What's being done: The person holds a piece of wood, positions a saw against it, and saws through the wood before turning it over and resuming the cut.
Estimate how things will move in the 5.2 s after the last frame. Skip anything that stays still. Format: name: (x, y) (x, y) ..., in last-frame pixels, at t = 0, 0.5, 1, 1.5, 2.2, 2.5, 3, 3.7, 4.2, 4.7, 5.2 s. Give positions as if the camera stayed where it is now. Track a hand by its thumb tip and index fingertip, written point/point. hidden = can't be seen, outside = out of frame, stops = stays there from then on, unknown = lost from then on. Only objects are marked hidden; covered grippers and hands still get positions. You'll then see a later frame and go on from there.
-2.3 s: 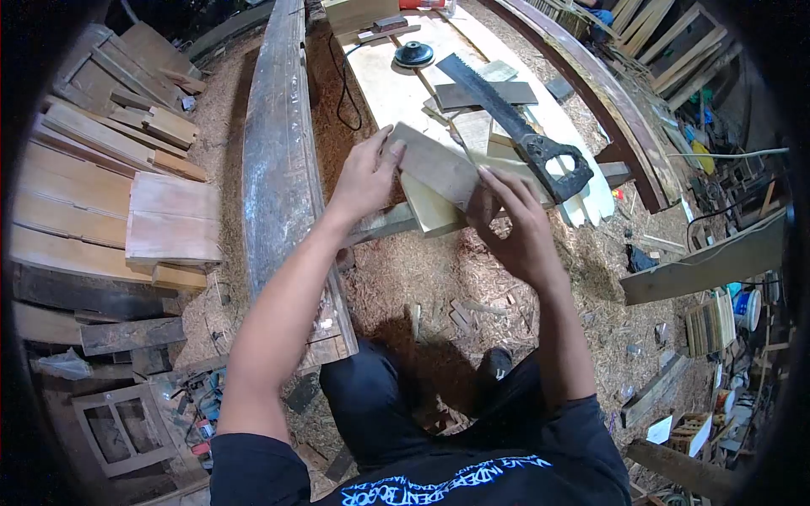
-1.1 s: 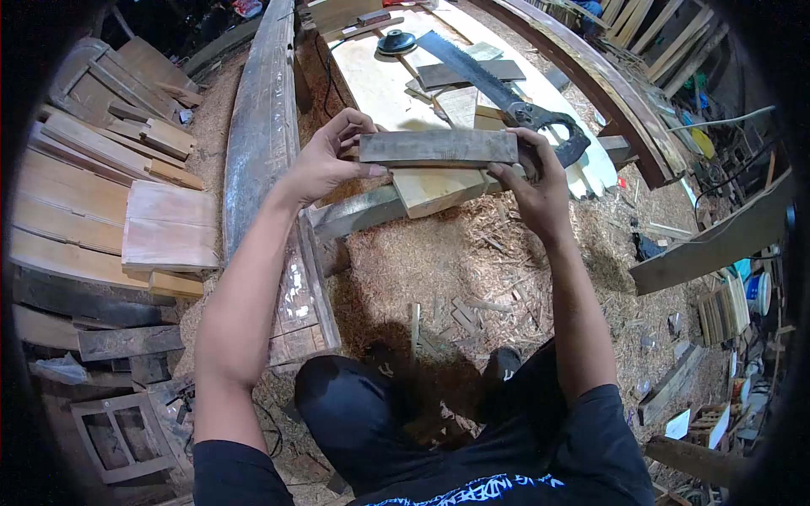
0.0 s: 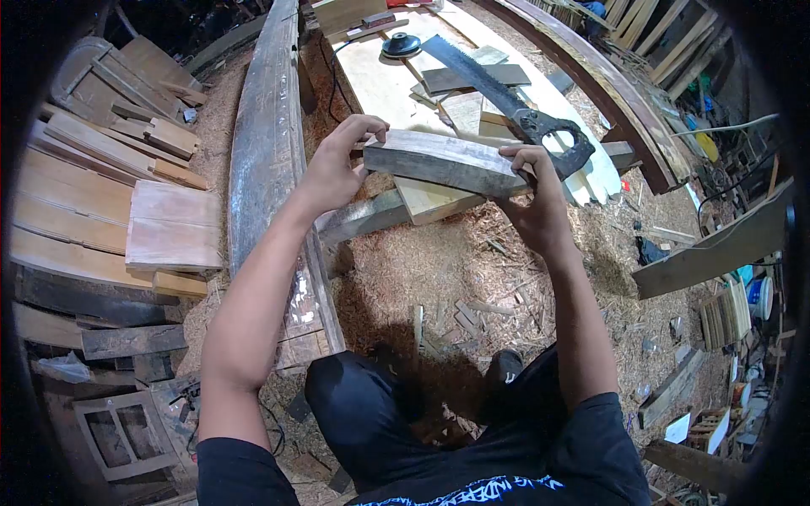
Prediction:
grey-brown wooden block: (445, 162) (442, 162) (444, 157) (446, 149) (422, 172) (429, 170) (475, 147) (439, 119) (443, 119) (440, 117) (431, 119)
hand saw with dark handle: (513, 106) (513, 106) (513, 106) (513, 106) (513, 106) (513, 106) (513, 106) (511, 109) (534, 139) (608, 161) (550, 161)
left hand: (366, 160)/(383, 128) (368, 161)/(383, 126) (371, 155)/(382, 125) (379, 154)/(385, 112) (368, 124)/(377, 116) (371, 122)/(379, 117) (425, 175)/(431, 119) (444, 161)/(424, 130) (442, 161)/(422, 130) (387, 98)/(383, 68) (420, 89)/(407, 53)
right hand: (492, 191)/(514, 160) (494, 189)/(515, 160) (495, 183)/(517, 154) (497, 175)/(511, 144) (448, 239)/(457, 154) (443, 238)/(460, 146) (490, 170)/(516, 107) (543, 166)/(550, 131) (562, 155)/(566, 125) (645, 194)/(639, 172) (653, 293)/(624, 206)

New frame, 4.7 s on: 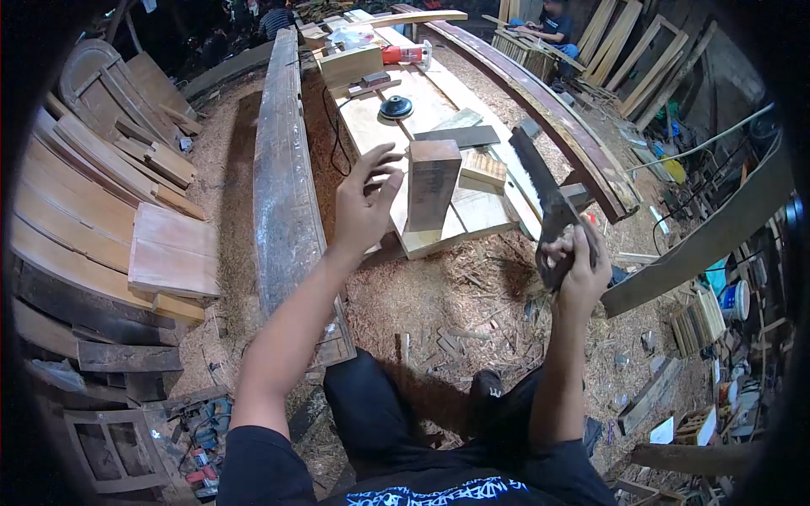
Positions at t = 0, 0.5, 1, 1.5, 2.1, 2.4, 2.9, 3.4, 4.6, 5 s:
hand saw with dark handle: (554, 205) (499, 215) (470, 224) (449, 221) (457, 227) (451, 225) (452, 226) (451, 220) (447, 242) (448, 221)
left hand: (398, 169)/(395, 145) (422, 167)/(414, 140) (422, 164)/(413, 146) (427, 160)/(419, 147) (425, 158)/(420, 146) (421, 163)/(415, 148) (424, 162)/(417, 147) (420, 163)/(413, 149) stops
right hand: (576, 227)/(573, 212) (552, 278)/(539, 237) (517, 293)/(512, 250) (453, 290)/(479, 240) (466, 298)/(492, 247) (457, 296)/(481, 243) (463, 298)/(483, 248) (466, 288)/(483, 239) (471, 319)/(482, 265) (470, 289)/(479, 246)

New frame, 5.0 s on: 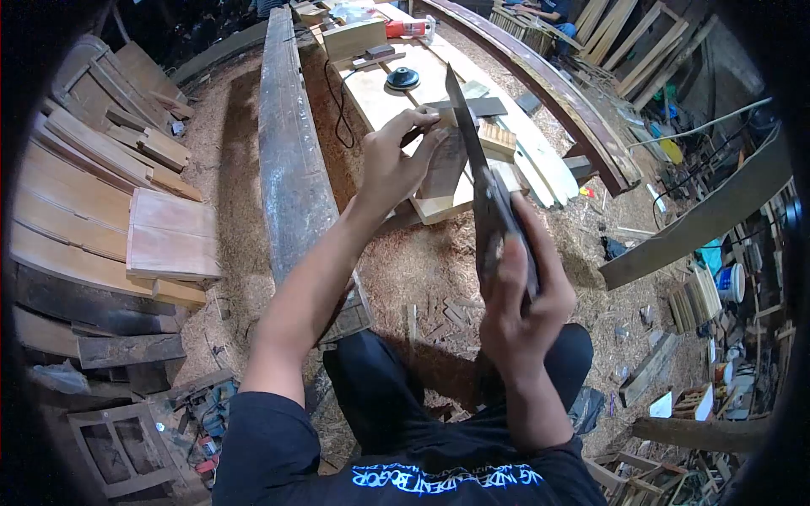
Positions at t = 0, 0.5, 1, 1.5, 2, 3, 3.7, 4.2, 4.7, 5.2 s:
hand saw with dark handle: (485, 177) (487, 174) (481, 159) (485, 181) (478, 157) (484, 170) (487, 182) (479, 153) (481, 168) (481, 162)
right hand: (515, 238)/(516, 200) (516, 230)/(516, 191) (504, 213)/(502, 181) (510, 238)/(511, 198) (497, 218)/(504, 182) (504, 232)/(517, 188) (512, 244)/(520, 202) (496, 204)/(497, 178) (508, 222)/(510, 185) (496, 219)/(502, 184)

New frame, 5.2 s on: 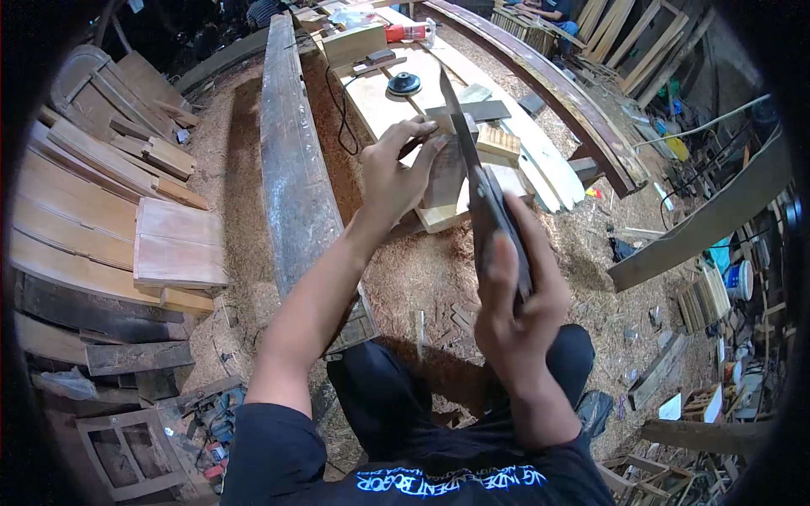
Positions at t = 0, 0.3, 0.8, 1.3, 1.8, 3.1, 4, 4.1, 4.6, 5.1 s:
grey-brown wooden block: (447, 163) (446, 163) (446, 163) (445, 164) (445, 165) (449, 167) (461, 167) (461, 167) (465, 170) (447, 156)
hand saw with dark handle: (480, 175) (478, 168) (478, 175) (485, 191) (472, 164) (480, 155) (577, 178) (580, 178) (574, 179) (569, 182)
left hand: (439, 136)/(429, 121) (440, 136)/(432, 122) (438, 135)/(428, 121) (441, 137)/(430, 125) (441, 140)/(430, 127) (437, 142)/(431, 129) (451, 171)/(446, 153) (451, 170)/(446, 154) (456, 181)/(449, 158) (438, 161)/(422, 119)
right hand: (495, 234)/(502, 196) (504, 227)/(507, 191) (510, 238)/(514, 199) (512, 258)/(515, 214) (495, 217)/(494, 193) (506, 203)/(513, 165) (603, 225)/(595, 196) (604, 227)/(596, 196) (602, 228)/(589, 199) (596, 230)/(586, 204)

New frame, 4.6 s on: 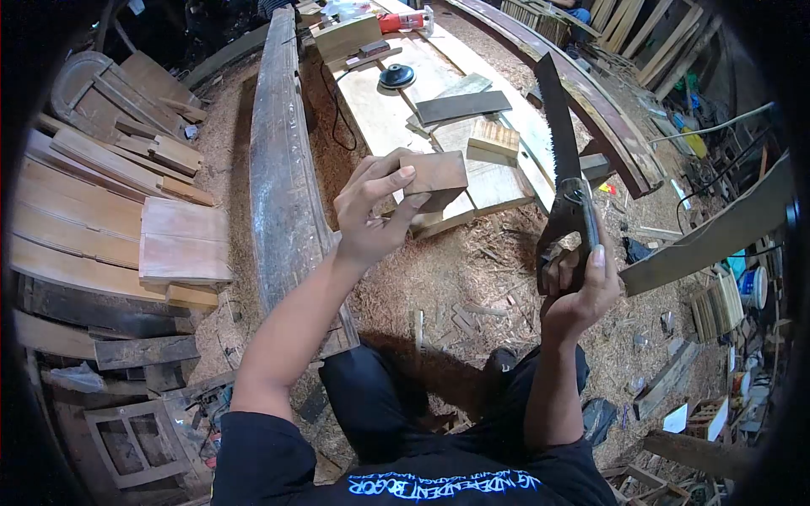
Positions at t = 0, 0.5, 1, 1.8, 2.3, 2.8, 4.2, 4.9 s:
grey-brown wooden block: (434, 178) (421, 160) (408, 160) (412, 171) (413, 180) stops
hand saw with dark handle: (571, 186) (567, 187) (547, 187) (486, 218) (483, 242) (446, 259) (442, 267) (440, 258)
left hand: (426, 190)/(411, 167) (412, 166)/(391, 120) (386, 137)/(363, 106) (390, 141)/(376, 124) (400, 162)/(366, 131) (410, 197)/(377, 136) (412, 200)/(388, 131) (408, 203)/(394, 140)
right hand: (601, 248)/(589, 209) (596, 246)/(587, 213) (578, 241)/(569, 207) (516, 265)/(512, 230) (513, 289)/(511, 253) (468, 307)/(474, 271) (456, 315)/(461, 276) (460, 306)/(463, 268)

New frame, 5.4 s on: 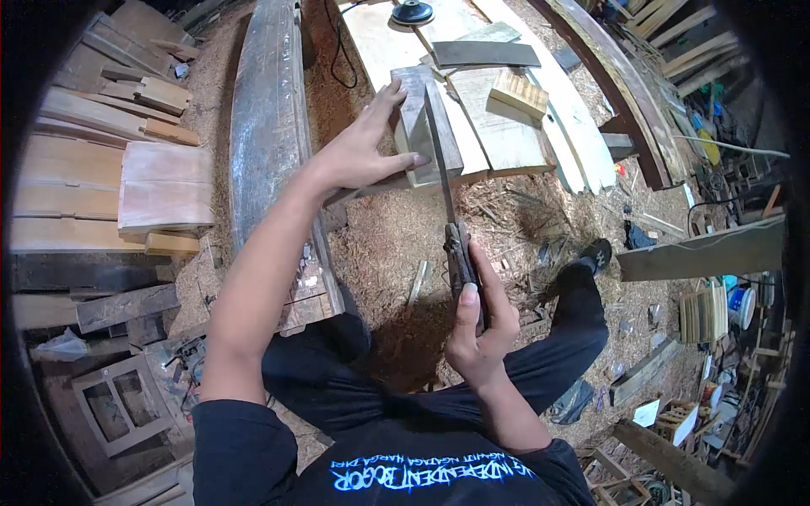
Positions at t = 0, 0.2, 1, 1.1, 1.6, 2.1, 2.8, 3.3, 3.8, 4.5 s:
left hand: (423, 160)/(402, 83) (414, 161)/(407, 85) (410, 159)/(408, 89) stops
right hand: (470, 283)/(481, 237) (472, 282)/(482, 237) (463, 280)/(472, 241) (465, 284)/(476, 244) (466, 297)/(476, 253) (466, 288)/(478, 244) (463, 287)/(474, 248) (464, 295)/(475, 251) (460, 279)/(474, 242) (460, 280)/(469, 241)

